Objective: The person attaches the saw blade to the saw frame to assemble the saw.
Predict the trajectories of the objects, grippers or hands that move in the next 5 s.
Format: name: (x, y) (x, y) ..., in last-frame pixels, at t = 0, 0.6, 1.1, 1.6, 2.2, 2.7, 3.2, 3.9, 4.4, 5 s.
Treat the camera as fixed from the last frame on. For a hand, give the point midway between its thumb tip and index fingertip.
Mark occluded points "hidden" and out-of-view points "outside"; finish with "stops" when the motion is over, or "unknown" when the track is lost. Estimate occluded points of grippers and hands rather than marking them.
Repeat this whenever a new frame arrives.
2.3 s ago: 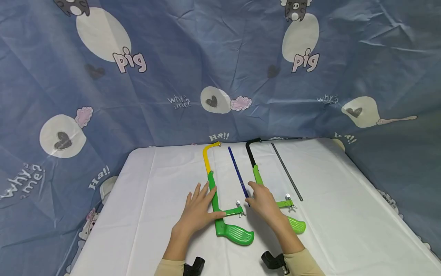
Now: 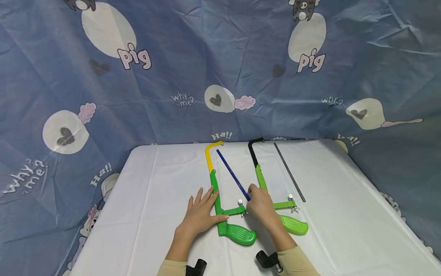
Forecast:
blue saw blade: (234, 176) (233, 176) (235, 171) (235, 170) (235, 169) (235, 170) (235, 171) (235, 166) stops
right hand: (246, 199) (246, 200) (243, 193) (241, 190) (240, 188) (240, 187) (239, 187) (240, 181) (236, 175) (237, 178)

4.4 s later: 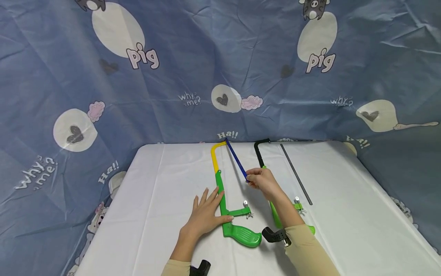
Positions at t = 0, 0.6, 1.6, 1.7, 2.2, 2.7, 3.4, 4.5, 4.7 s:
right hand: (242, 176) (243, 179) (247, 184) (247, 185) (247, 186) (248, 184) (245, 174) (242, 165) (243, 166)

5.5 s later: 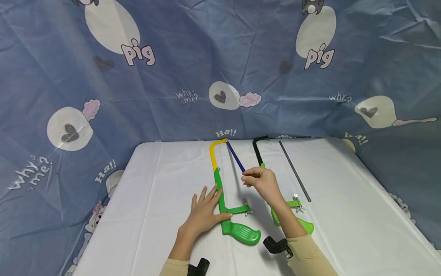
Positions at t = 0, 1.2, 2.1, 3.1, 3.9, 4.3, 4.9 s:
blue saw blade: (236, 159) (235, 167) stops
right hand: (237, 176) (239, 192) stops

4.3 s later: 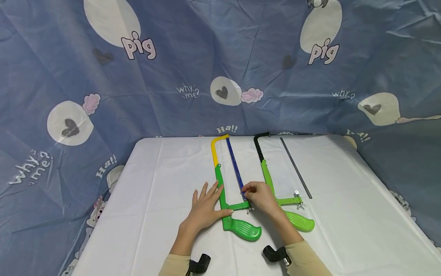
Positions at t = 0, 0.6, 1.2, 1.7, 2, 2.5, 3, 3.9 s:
right hand: (239, 193) (239, 192) (239, 192) (239, 193) (240, 192) (241, 194) (245, 205) (243, 208)

